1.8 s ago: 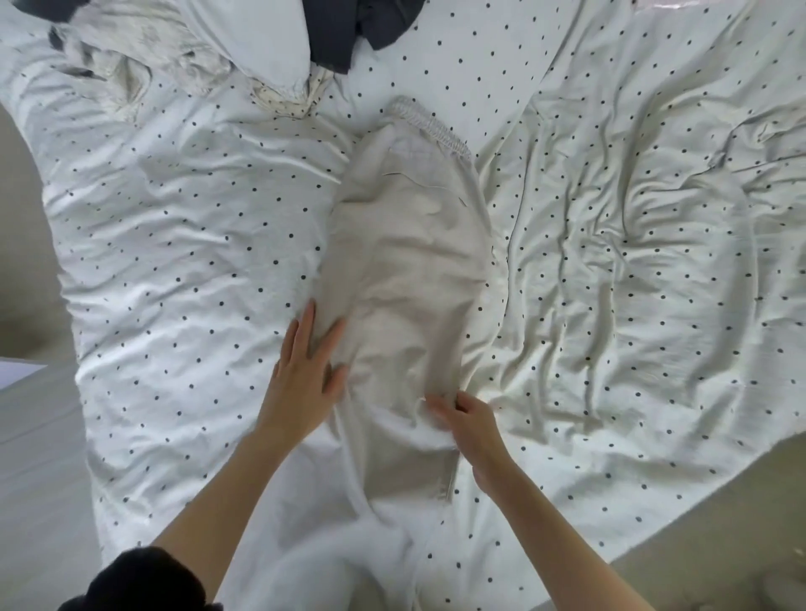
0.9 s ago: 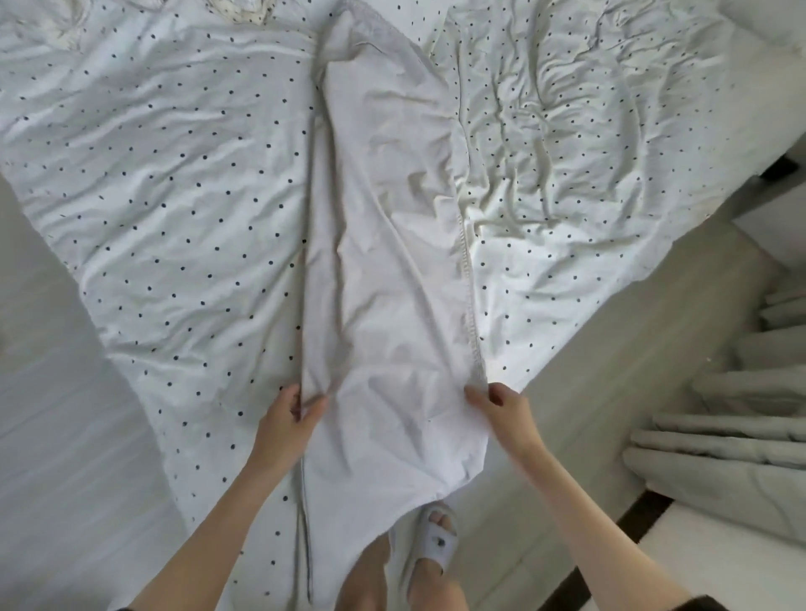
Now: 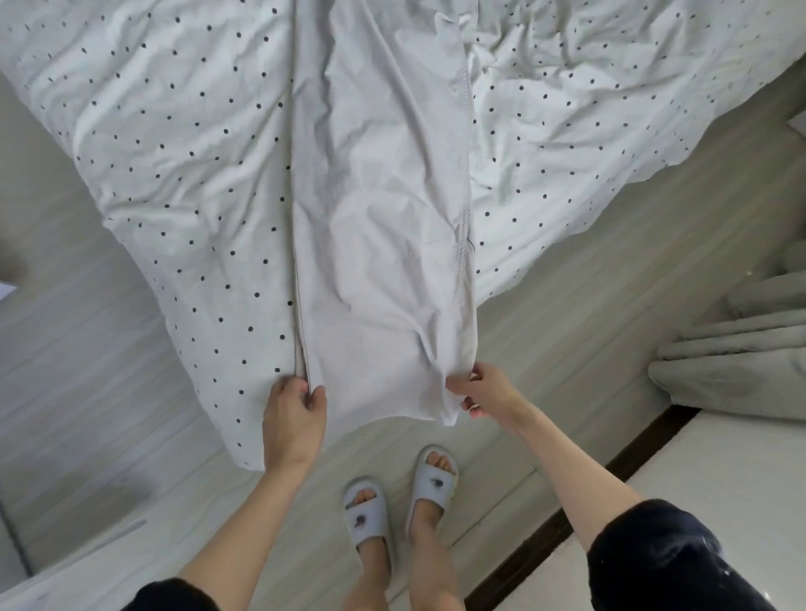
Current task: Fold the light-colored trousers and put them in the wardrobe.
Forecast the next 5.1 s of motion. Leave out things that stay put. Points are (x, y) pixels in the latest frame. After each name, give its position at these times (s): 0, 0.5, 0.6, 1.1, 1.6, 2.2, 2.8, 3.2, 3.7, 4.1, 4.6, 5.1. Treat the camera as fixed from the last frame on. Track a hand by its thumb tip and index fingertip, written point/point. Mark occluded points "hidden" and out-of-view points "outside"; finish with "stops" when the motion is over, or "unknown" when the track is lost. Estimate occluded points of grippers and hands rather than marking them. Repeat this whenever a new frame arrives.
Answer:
light beige trousers: (384, 164) (381, 209) (382, 218) (381, 228) (376, 241) (365, 202) (384, 93) (379, 116) (381, 84) outside outside (382, 17)
left hand: (315, 386)/(307, 406) (313, 414)/(294, 429) (318, 423)/(311, 430) (297, 447)/(300, 440) (281, 463)/(290, 467) (268, 406)/(271, 419) (317, 211)/(323, 201) (334, 338)/(357, 276) (305, 284)/(354, 253) (295, 88)/(310, 91) (372, 127)/(370, 117) (380, 181)/(372, 134)
right hand: (447, 385)/(450, 379) (429, 370)/(435, 358) (428, 372)/(433, 363) (454, 402)/(451, 393) (444, 462)/(443, 461) (502, 437)/(520, 444) (454, 184)/(467, 165) (443, 333)/(429, 264) (456, 313)/(440, 278) (478, 131)/(481, 132) (445, 61)/(442, 55) (429, 201)/(416, 143)

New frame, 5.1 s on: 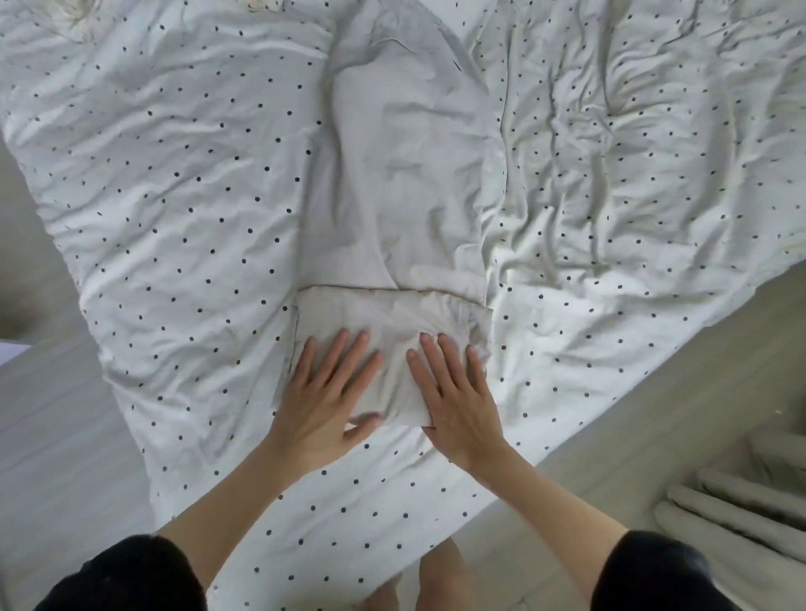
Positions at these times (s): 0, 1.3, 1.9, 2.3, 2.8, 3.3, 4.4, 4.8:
light beige trousers: (398, 227) (411, 320) (417, 279) (417, 273) (414, 345) (426, 288) (432, 327) (436, 349)
left hand: (376, 410)/(374, 353) (327, 453)/(360, 427) (373, 499)/(392, 404) (351, 442)/(381, 413) (355, 496)/(389, 477) (395, 356)/(408, 318) (343, 469)/(388, 423) (383, 354)/(398, 353)
right hand: (428, 417)/(421, 356) (484, 474)/(463, 448) (428, 489)/(443, 411) (461, 460)/(443, 408) (475, 508)/(451, 483) (504, 307)/(494, 279) (485, 454)/(461, 415) (493, 402)/(480, 370)

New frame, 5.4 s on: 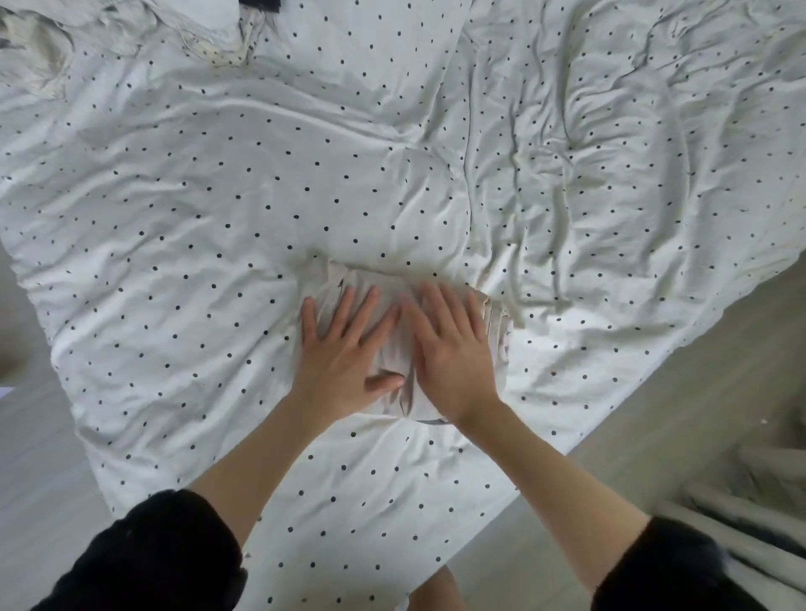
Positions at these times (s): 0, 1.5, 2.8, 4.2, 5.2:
light beige trousers: (403, 343) (396, 344) (349, 338) hidden hidden
left hand: (391, 385)/(384, 317) (334, 373)/(328, 380) (294, 356)/(291, 342) unknown
right hand: (421, 328)/(415, 300) (406, 295)/(419, 300) (401, 305)/(399, 302) unknown

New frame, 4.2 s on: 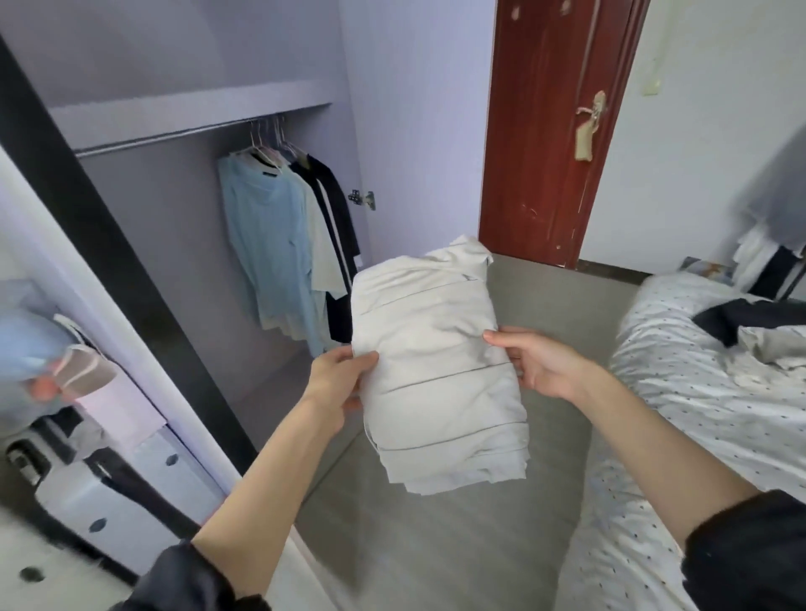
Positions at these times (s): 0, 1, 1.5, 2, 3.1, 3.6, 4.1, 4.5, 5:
light beige trousers: (435, 365) (332, 87) (268, 40) (257, 79) (233, 64) (211, 67) (215, 60) (231, 46) hidden
left hand: (377, 357)/(375, 354) (288, 76)/(279, 80) (227, 29)/(222, 30) (214, 71)/(198, 60) (230, 78)/(220, 72) (212, 76)/(202, 70) (211, 66)/(201, 53) (274, 56)/(276, 50) (428, 140)/(437, 139)
right hand: (482, 340)/(475, 340) (349, 72)/(345, 83) (282, 24)/(280, 37) (253, 30)/(256, 37) (242, 79)/(227, 63) (223, 78)/(210, 65) (232, 57)/(223, 50) (300, 57)/(296, 58) (444, 167)/(442, 170)

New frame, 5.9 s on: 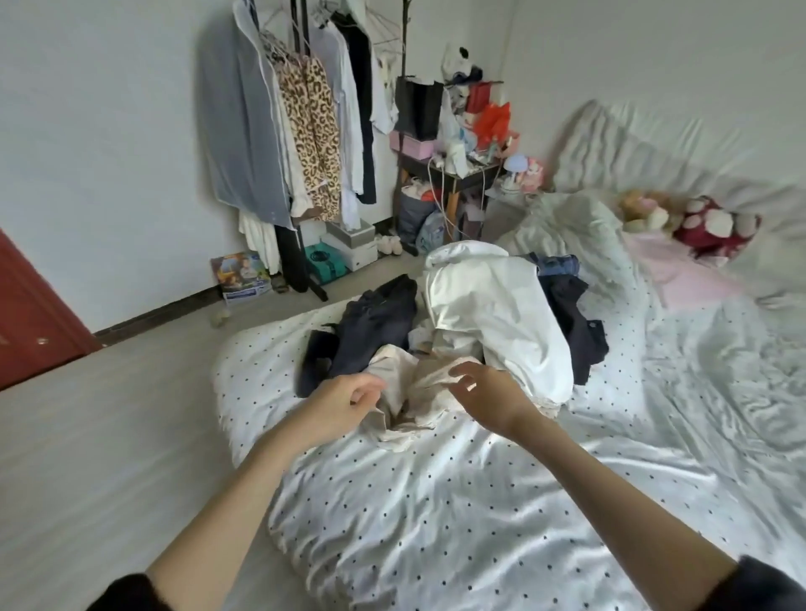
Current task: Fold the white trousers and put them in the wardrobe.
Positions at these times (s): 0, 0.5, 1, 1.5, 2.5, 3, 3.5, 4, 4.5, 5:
white trousers: (497, 321) (497, 321) (502, 308) (646, 305) (635, 477) (692, 505) outside outside outside outside
left hand: (378, 388)/(391, 383) (409, 323)/(419, 321) (443, 295)/(458, 263) (617, 220)/(619, 216) (707, 593)/(752, 596) outside outside outside outside outside
right hand: (448, 384)/(441, 378) (455, 323)/(474, 295) (513, 294)/(510, 298) (756, 243)/(744, 251) outside outside outside outside unknown

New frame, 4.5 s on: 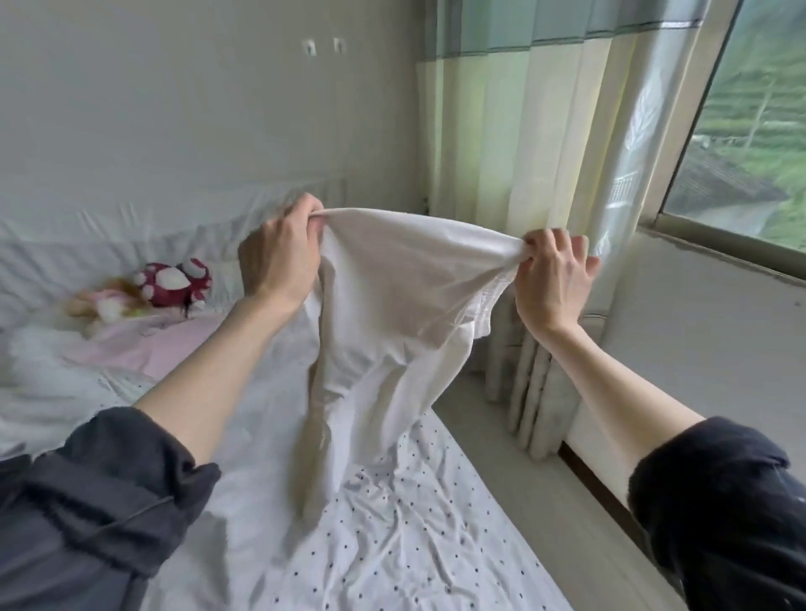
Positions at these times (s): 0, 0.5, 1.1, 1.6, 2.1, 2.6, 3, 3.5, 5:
white trousers: (353, 359) (381, 545) (374, 576) (334, 596) outside outside outside outside outside
left hand: (316, 209)/(315, 214) (477, 606)/(477, 602) outside/(321, 587) outside outside outside outside outside outside
right hand: (540, 258)/(527, 239) (595, 526)/(579, 504) outside/(438, 602) outside outside outside outside outside outside

